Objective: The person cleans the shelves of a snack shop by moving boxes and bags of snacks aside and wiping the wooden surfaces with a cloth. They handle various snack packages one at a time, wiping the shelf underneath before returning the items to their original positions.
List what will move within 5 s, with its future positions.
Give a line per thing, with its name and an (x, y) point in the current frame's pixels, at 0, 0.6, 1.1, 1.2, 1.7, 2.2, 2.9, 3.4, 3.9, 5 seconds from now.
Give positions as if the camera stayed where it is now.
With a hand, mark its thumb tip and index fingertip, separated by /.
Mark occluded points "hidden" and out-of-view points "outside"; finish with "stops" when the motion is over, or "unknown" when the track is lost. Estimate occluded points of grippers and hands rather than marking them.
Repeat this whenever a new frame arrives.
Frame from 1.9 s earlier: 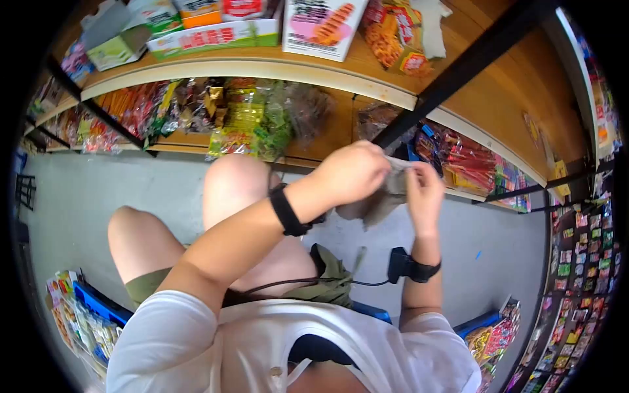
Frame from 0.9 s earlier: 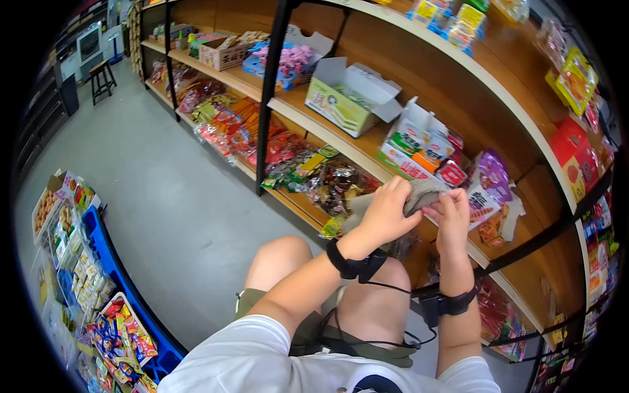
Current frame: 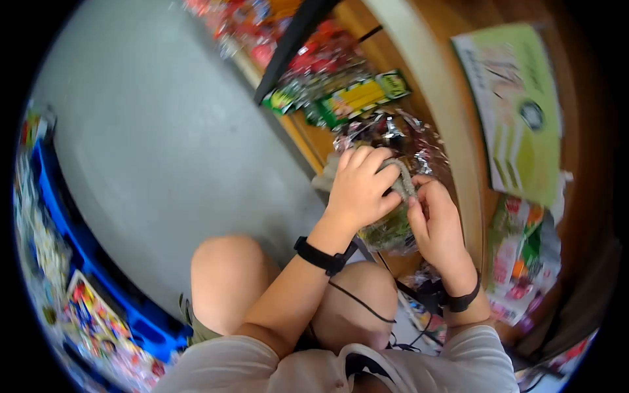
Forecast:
grey cleaning cloth: (395, 177) (205, 206) hidden hidden hidden hidden hidden hidden outside outside
left hand: (392, 192)/(391, 174) (206, 227)/(191, 204) unknown
right hand: (411, 204)/(418, 201) (316, 322)/(320, 305) outside outside outside/(515, 389) outside outside unknown

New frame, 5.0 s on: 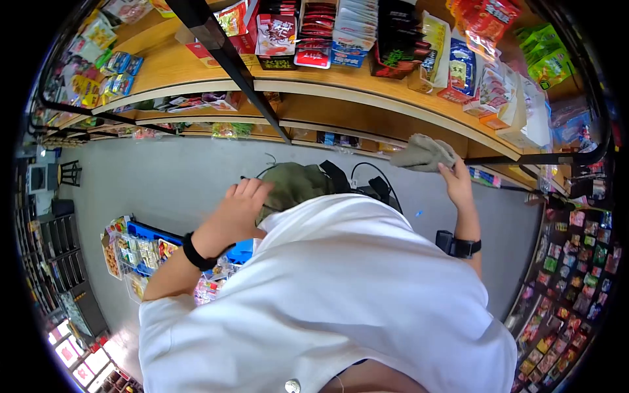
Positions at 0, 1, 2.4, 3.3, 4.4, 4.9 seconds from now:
grey cleaning cloth: (427, 154) (495, 200) (387, 101) (422, 136) (430, 97) (362, 86)
left hand: (263, 232)/(272, 186) (341, 255)/(337, 243) (399, 81)/(393, 71) (418, 140)/(427, 136) (430, 102)/(433, 96) (362, 98)/(358, 86)
right hand: (439, 165)/(443, 149) (503, 206)/(503, 193) (498, 157)/(501, 155) (491, 163)/(496, 162) (493, 158)/(501, 159) (489, 161)/(496, 160)

